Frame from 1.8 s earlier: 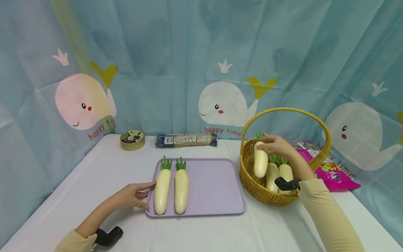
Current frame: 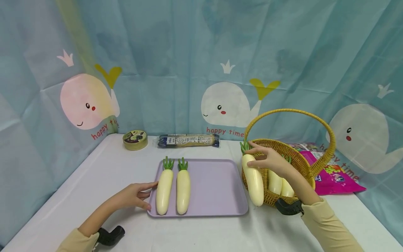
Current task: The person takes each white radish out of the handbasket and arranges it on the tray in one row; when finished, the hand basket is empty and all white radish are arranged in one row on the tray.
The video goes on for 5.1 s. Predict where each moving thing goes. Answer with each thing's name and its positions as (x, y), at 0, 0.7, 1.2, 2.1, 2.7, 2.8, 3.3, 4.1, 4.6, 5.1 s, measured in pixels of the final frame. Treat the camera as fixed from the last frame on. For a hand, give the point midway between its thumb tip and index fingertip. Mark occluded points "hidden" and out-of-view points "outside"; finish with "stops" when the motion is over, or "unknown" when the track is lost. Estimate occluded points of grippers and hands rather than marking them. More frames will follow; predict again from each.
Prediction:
white radish with green top: (254, 178) (243, 182) (234, 184) (215, 186) (206, 186) (205, 187) (202, 188) stops
right hand: (243, 160) (232, 163) (223, 166) (204, 168) (195, 170) (195, 170) (192, 173) stops

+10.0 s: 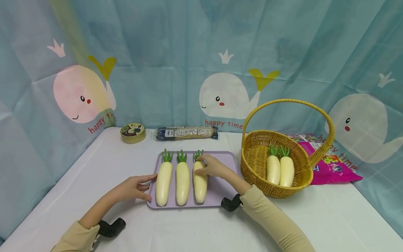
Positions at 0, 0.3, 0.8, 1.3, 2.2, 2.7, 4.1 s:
right hand: (191, 167) (191, 166) (200, 155) (237, 130) (263, 136) (262, 146) (261, 157)

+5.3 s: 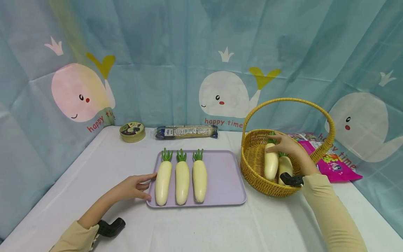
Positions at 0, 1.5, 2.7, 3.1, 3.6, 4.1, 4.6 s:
white radish with green top: (271, 161) (255, 173) (217, 179) (216, 180) stops
right hand: (264, 144) (246, 148) (210, 155) (207, 159) (205, 161) stops

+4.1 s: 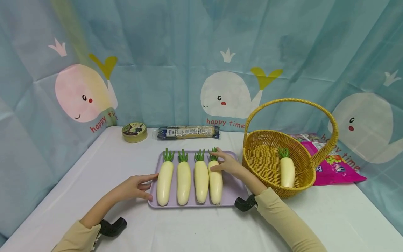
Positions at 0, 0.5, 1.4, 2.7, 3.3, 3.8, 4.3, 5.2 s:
right hand: (206, 161) (206, 163) (204, 164) (223, 158) (266, 137) (276, 145) (276, 154) (275, 152)

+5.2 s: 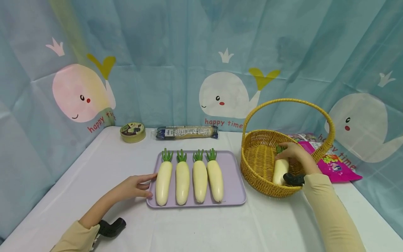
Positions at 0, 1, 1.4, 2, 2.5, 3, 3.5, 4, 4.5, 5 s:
white radish with green top: (281, 170) (276, 156) (273, 159) (267, 167) (254, 173) (242, 176) (236, 180) (234, 179) stops
right hand: (273, 152) (274, 137) (271, 137) (261, 143) (244, 149) (230, 153) (222, 158) (219, 159) stops

